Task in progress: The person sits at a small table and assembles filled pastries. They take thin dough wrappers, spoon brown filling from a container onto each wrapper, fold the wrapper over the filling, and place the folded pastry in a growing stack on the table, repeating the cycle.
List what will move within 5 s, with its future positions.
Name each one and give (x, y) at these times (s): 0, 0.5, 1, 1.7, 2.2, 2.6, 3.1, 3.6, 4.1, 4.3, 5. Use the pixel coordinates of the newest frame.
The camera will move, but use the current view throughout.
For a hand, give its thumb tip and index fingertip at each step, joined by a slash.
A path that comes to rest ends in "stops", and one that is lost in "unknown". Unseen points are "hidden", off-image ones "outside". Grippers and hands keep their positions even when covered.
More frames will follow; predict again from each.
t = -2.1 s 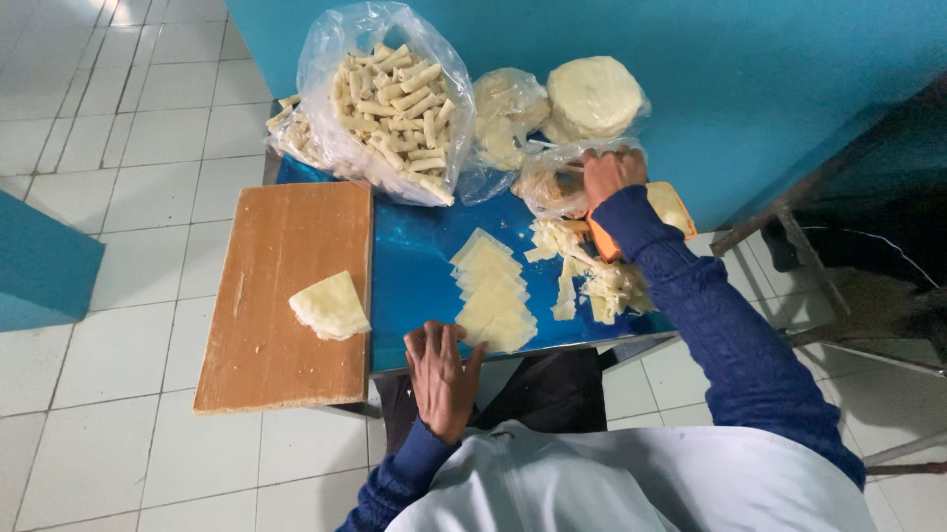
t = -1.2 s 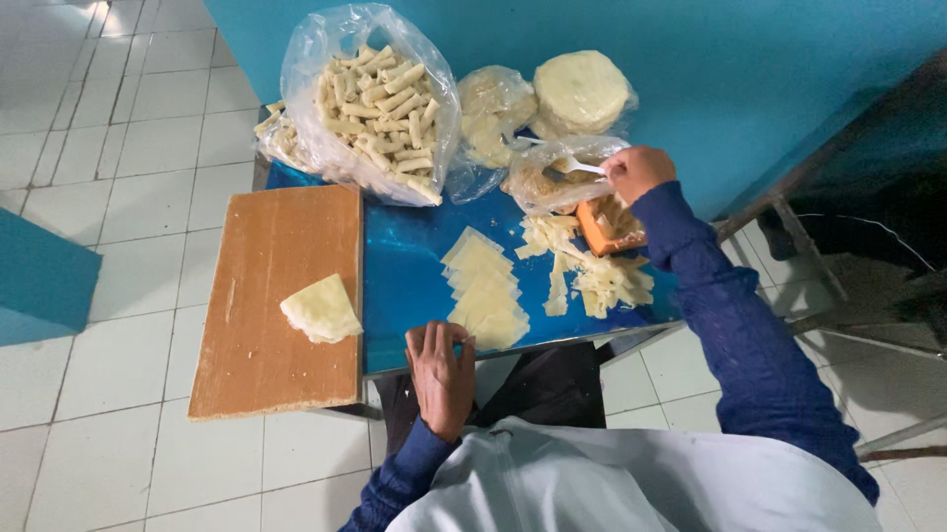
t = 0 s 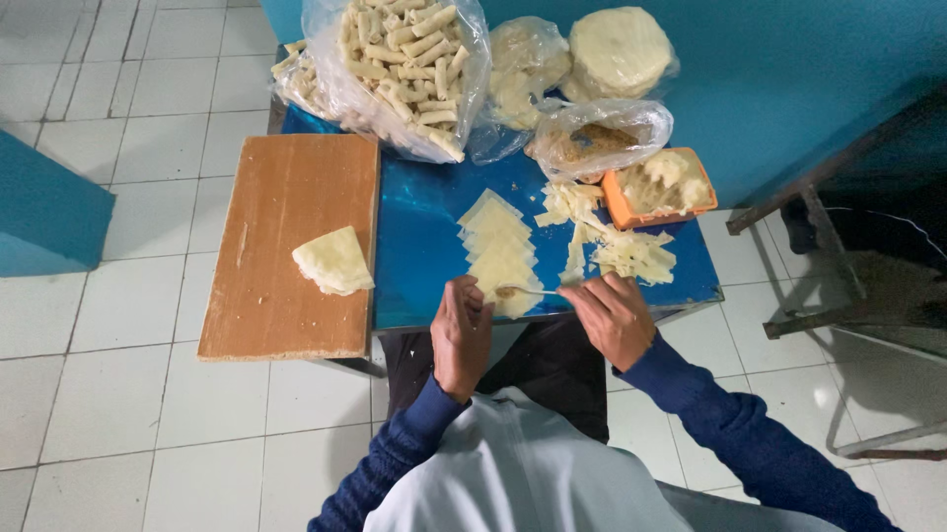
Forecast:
white plastic spoon: (530, 291) (523, 292) (620, 148) hidden hidden hidden hidden hidden hidden hidden hidden
left hand: (489, 306)/(475, 283) (488, 309)/(477, 285) (491, 307)/(476, 281) (496, 308)/(486, 287) (502, 311)/(496, 287) (508, 327)/(498, 290) (506, 330)/(496, 292) (505, 331)/(499, 292) (505, 330)/(499, 297) (504, 318)/(499, 298) (503, 303)/(502, 291)
right hand: (576, 299)/(563, 285) (570, 304)/(552, 287) (654, 158)/(652, 153) (546, 299)/(552, 294) (545, 308)/(537, 289) (538, 312)/(529, 293) (543, 302)/(538, 286) (537, 300)/(537, 289) (531, 306)/(527, 299) (526, 292)/(528, 285) (520, 296)/(514, 284)

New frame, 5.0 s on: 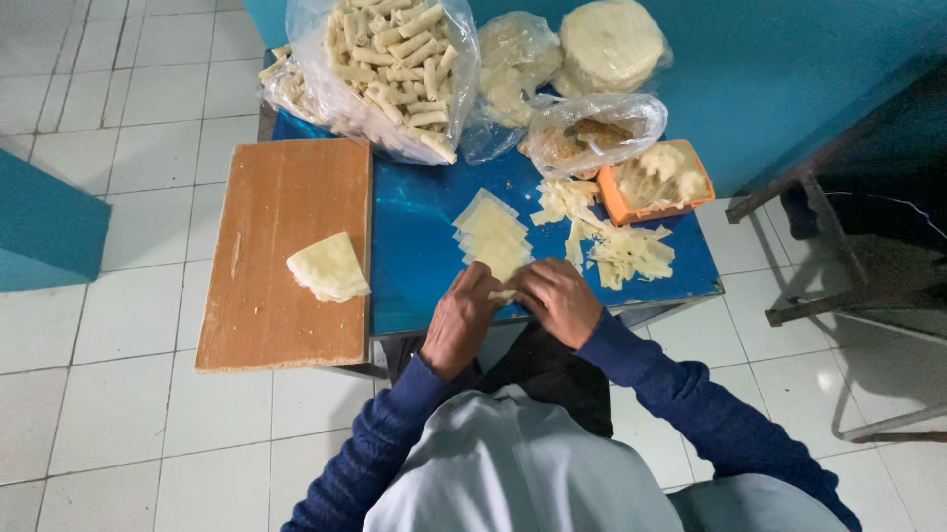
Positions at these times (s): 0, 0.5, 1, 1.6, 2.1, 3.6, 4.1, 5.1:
thin pale dough wrapper: (502, 296) (503, 289) (508, 281) (507, 276) (495, 280) (507, 221) hidden hidden
left hand: (502, 302)/(500, 290) (497, 291)/(497, 286) (489, 284)/(491, 284) (491, 282)/(492, 283) (493, 302)/(498, 285) (503, 319)/(496, 287) (514, 326)/(509, 286) (514, 331)/(510, 290)
right hand: (519, 295)/(513, 283) (514, 291)/(514, 282) (528, 294)/(522, 268) (538, 289)/(525, 267) (506, 283)/(506, 274) (506, 229)/(494, 206) (526, 29)/(508, 6) (647, 131)/(648, 128)

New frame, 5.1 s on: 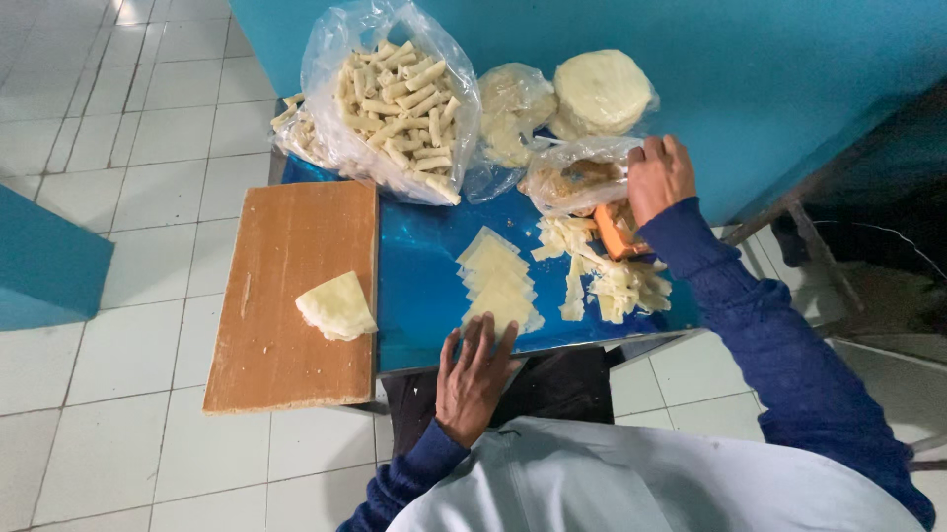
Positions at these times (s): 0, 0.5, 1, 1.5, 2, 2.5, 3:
white plastic spoon: (611, 179) (608, 181) (607, 176) (539, 272) (517, 317) (549, 300) (599, 177)
left hand: (517, 364)/(513, 323) (516, 363)/(511, 324) (484, 340)/(461, 319) (475, 334)/(467, 322) (470, 327)/(463, 317) (479, 328)/(474, 310) (479, 343)/(477, 320)
right hand: (639, 168)/(639, 165) (636, 169)/(633, 169) (652, 171)/(650, 167) (587, 259)/(583, 254) (562, 319)/(553, 312) (598, 311)/(590, 304) (597, 216)/(593, 201)

